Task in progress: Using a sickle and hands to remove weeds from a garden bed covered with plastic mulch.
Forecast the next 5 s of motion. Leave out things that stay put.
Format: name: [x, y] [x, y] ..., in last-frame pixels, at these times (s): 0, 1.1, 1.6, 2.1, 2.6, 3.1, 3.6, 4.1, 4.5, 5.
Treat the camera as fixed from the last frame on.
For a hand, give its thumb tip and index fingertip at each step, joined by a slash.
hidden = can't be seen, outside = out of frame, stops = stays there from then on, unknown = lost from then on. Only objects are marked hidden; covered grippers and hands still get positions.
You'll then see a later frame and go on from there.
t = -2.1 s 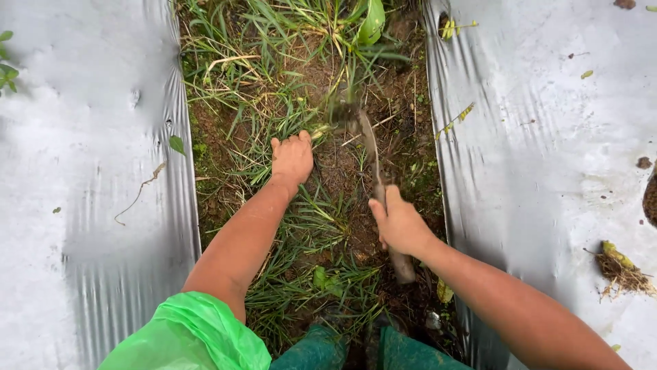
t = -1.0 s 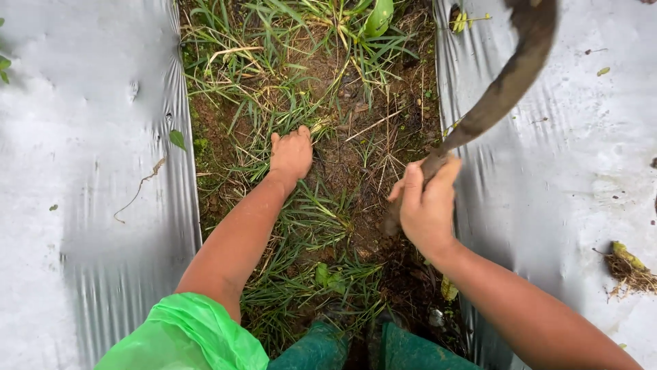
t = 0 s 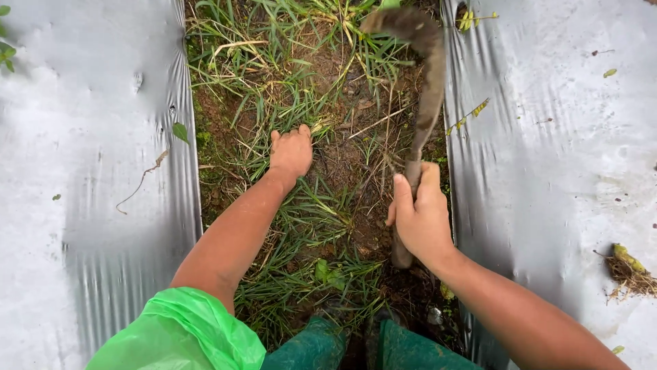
curved sickle with wooden handle: [424, 125] [427, 154] [420, 138] [418, 125] [427, 126] [420, 149] [417, 131] [370, 141] [354, 151] [349, 156]
grass clump with pale stems: [296, 118] [307, 212] stops
small grass tuft: hidden hidden [278, 124] [273, 123] [275, 135] [291, 226] hidden hidden hidden hidden
left hand: [306, 140]/[302, 139] [304, 219]/[302, 208] [321, 178]/[316, 168] [294, 144]/[283, 130] [287, 150]/[288, 149] [296, 215]/[295, 214] [312, 117]/[325, 102] [270, 112]/[266, 116] stops
right hand: [398, 179]/[403, 176] [389, 210]/[391, 205] [384, 194]/[387, 191] [388, 181]/[389, 179] [386, 179]/[390, 176] [390, 205]/[391, 201] [408, 171]/[400, 168] [364, 180]/[365, 174] [351, 192]/[352, 188] [349, 195]/[353, 189]

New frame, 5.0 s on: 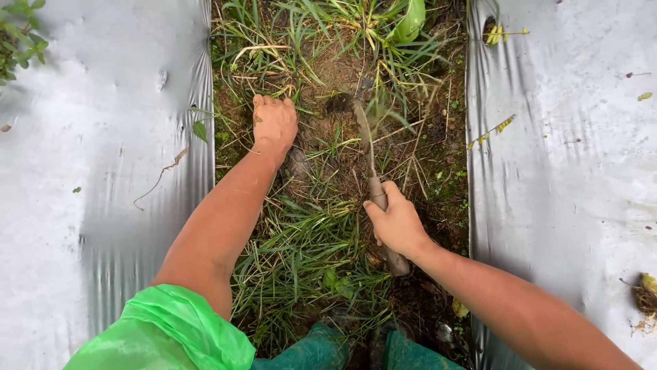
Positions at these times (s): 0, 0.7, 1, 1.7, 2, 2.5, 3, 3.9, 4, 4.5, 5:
curved sickle with wooden handle: [370, 164] [434, 118] [391, 148] [440, 107] [454, 117] [438, 127] [443, 131] [401, 130] [411, 113] [412, 120] [345, 242]
left hand: [284, 113]/[281, 118] [287, 117]/[285, 120] [286, 123]/[285, 125] [285, 131]/[286, 133] [287, 137]/[288, 136] [289, 132]/[289, 131] [282, 135]/[281, 136] [287, 142]/[283, 147] [282, 142]/[282, 148] [324, 141]/[327, 120] [367, 255]/[362, 265]
right hand: [367, 204]/[372, 199] [391, 182]/[396, 176] [386, 195]/[387, 183] [400, 175]/[404, 160] [403, 181]/[408, 171] [398, 189]/[403, 181] [395, 192]/[401, 184] [378, 189]/[382, 179] [384, 174]/[388, 166] [393, 172]/[402, 153] [377, 306]/[385, 266]

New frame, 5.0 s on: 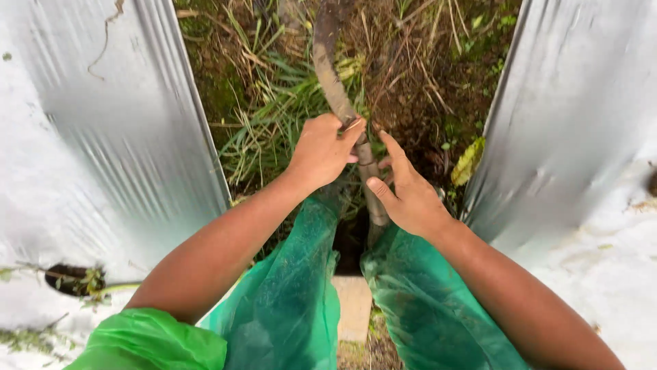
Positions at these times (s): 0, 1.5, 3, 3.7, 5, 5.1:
curved sickle with wooden handle: [342, 108] [133, 168] [156, 155] outside hidden hidden
small wooden stool: [351, 306] [314, 251] [281, 185] [337, 195] hidden hidden
left hand: [367, 124]/[362, 133] [185, 209]/[202, 208] [186, 189]/[188, 185] [93, 162]/[112, 145] unknown
right hand: [372, 177]/[385, 136] [324, 272]/[315, 241] [292, 134]/[286, 117] [356, 164]/[338, 119] unknown

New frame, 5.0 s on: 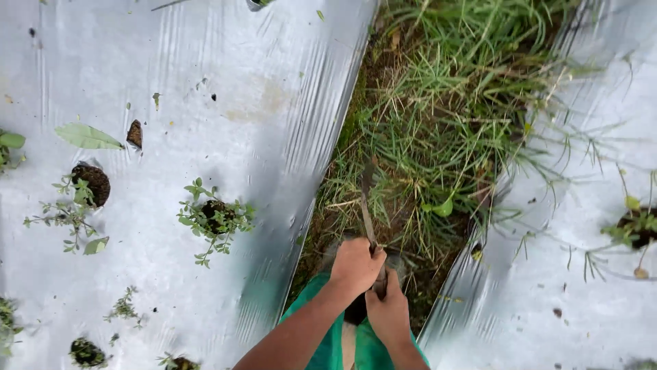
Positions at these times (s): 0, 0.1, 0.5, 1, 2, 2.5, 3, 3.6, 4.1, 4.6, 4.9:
curved sickle with wooden handle: [369, 226] [380, 221] [434, 190] [490, 245] [515, 323] [483, 274] [488, 273] [483, 269] [473, 255] [445, 234] [451, 231]
grass clump with broad leaf: [421, 190] [421, 190] [421, 190] [421, 190] [421, 190] [421, 190] [421, 190] [430, 184] [403, 137] [372, 162] [373, 164]
left hand: [382, 250]/[365, 261] [390, 243]/[375, 254] [440, 203]/[418, 207] [442, 240]/[433, 223] [403, 241]/[402, 243] [415, 226]/[438, 217] [427, 209]/[422, 211] [421, 215]/[435, 216] [414, 173]/[417, 163] [408, 183]/[400, 176] [406, 184]/[398, 180]
right hand: [369, 288]/[373, 275] [383, 285]/[386, 276] [435, 243]/[427, 232] [464, 278]/[466, 267] [479, 349]/[492, 333] [453, 301]/[464, 290] [452, 299]/[466, 290] [448, 294]/[462, 286] [447, 283]/[459, 270] [431, 258]/[434, 254] [430, 256]/[435, 256]

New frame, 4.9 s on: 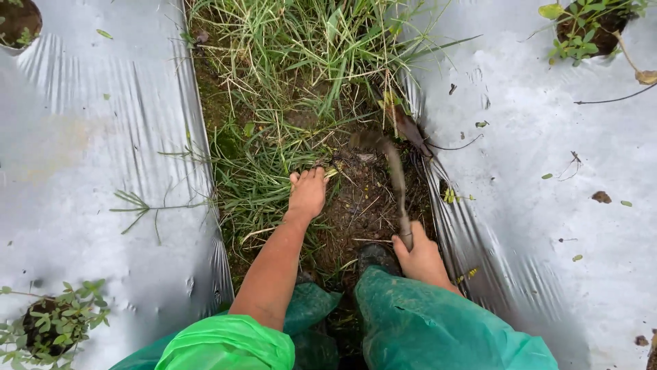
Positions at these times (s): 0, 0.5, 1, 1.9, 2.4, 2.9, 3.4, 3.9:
curved sickle with wooden handle: [399, 193] [439, 175] [448, 168] [402, 191] [388, 203] [395, 200] [424, 182] [391, 194]
grass clump with broad leaf: [279, 177] [279, 179] [277, 181] [277, 182] [279, 183] [277, 185] [277, 188] [277, 192]
right hand: [395, 239]/[404, 239] [409, 228]/[413, 230] [416, 222]/[425, 233] [400, 241]/[406, 248] [387, 245]/[395, 249] [396, 237]/[407, 251] [411, 224]/[418, 241] [389, 225]/[396, 235]

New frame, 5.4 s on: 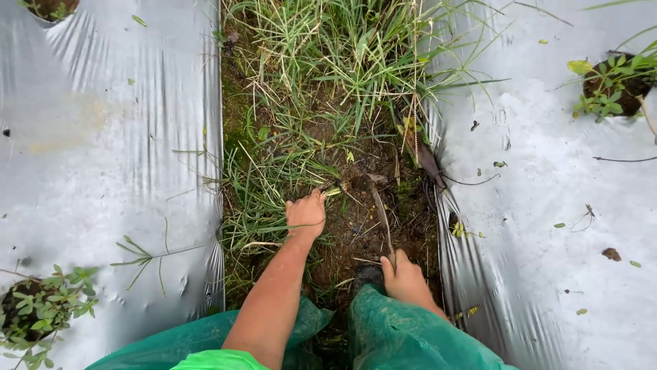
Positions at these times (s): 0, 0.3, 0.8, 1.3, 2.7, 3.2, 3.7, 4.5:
curved sickle with wooden handle: [384, 224] [431, 199] [424, 206] [401, 218] [386, 203] [358, 210] [332, 173] [355, 197]
grass clump with broad leaf: [282, 199] [279, 201] [276, 211] [287, 224] [331, 271] stops
left hand: [324, 197]/[319, 198] [323, 197]/[317, 202] [319, 202]/[315, 211] [330, 213]/[329, 229] [312, 198]/[292, 192] [301, 215]/[295, 215] [335, 236]/[327, 248] [310, 239]/[285, 237]
right hand: [382, 260]/[393, 270] [413, 247]/[415, 261] [404, 257]/[406, 269] [396, 262]/[403, 274] [386, 246]/[382, 238] [372, 257]/[374, 254] [356, 216]/[358, 214] [378, 235]/[381, 236]

